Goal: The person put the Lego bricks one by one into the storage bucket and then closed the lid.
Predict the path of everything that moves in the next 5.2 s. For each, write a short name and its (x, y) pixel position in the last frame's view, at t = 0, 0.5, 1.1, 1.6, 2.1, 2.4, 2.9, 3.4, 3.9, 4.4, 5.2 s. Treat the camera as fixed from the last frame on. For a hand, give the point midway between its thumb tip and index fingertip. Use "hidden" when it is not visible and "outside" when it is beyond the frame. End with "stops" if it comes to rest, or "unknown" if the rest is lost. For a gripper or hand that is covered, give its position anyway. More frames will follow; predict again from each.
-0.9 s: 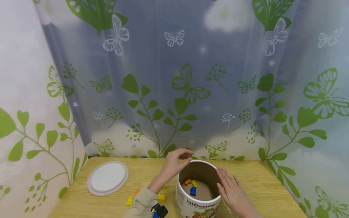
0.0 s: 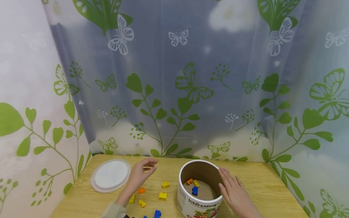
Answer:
orange Lego brick: (141, 191) (141, 191) (142, 190) (144, 185) (151, 176) (156, 171) (169, 165) (187, 165) (202, 170) (205, 174) (211, 191)
left hand: (159, 161) (149, 176) (147, 187) (149, 182) (156, 172) (161, 168) (172, 163) (189, 162) (203, 167) (206, 171) (203, 162)

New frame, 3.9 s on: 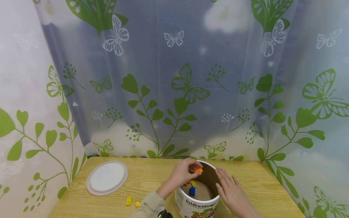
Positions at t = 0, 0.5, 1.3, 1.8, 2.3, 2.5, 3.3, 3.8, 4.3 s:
orange Lego brick: (198, 171) (202, 175) (208, 191) stops
left hand: (200, 167) (203, 171) (200, 162) (187, 157) (165, 158) (158, 161) (139, 186) (134, 196) (136, 197)

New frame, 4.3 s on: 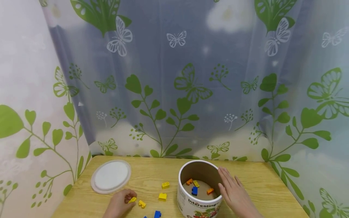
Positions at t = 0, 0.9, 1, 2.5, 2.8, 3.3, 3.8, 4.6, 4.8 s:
yellow Lego brick: (133, 200) (152, 177) (153, 176) (197, 167) (202, 171) (203, 174) (207, 197) stops
left hand: (139, 195) (157, 174) (158, 173) (200, 165) (204, 168) (205, 170) (204, 164) (180, 157) (174, 159)

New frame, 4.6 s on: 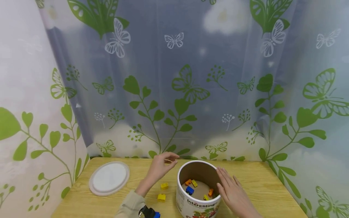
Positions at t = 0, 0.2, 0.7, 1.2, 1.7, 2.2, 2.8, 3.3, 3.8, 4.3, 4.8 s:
yellow Lego brick: (140, 205) (140, 205) (140, 205) (140, 205) (141, 204) (140, 206) (143, 195) (146, 185) (150, 178) (157, 175) (163, 171)
left hand: (178, 157) (172, 159) (159, 168) (153, 183) (148, 200) (146, 203) (150, 191) (153, 181) (157, 175) (163, 172) (169, 169)

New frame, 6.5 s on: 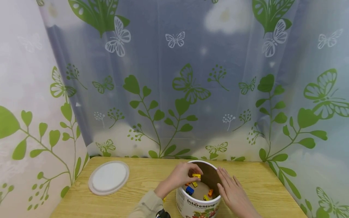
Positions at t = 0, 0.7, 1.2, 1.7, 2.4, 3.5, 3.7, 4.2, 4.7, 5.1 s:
yellow Lego brick: (196, 176) (198, 197) stops
blue Lego brick: outside outside outside outside outside outside outside (144, 216) (143, 201) (143, 192)
left hand: (200, 174) (200, 175) (193, 168) (179, 165) (164, 177) (151, 213) (151, 216) (151, 212) (150, 197) (151, 188)

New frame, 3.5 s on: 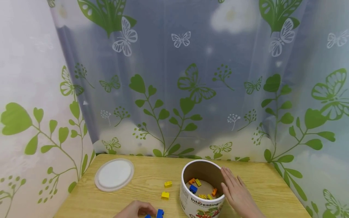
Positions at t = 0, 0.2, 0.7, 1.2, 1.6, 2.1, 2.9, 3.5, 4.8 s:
blue Lego brick: (148, 216) (149, 217) (148, 213) (148, 198) (148, 189) (152, 184) (161, 177) (171, 172) (199, 174)
left hand: (156, 210) (155, 213) (155, 209) (154, 194) (156, 186) (159, 180) (168, 174) (177, 170) (204, 173)

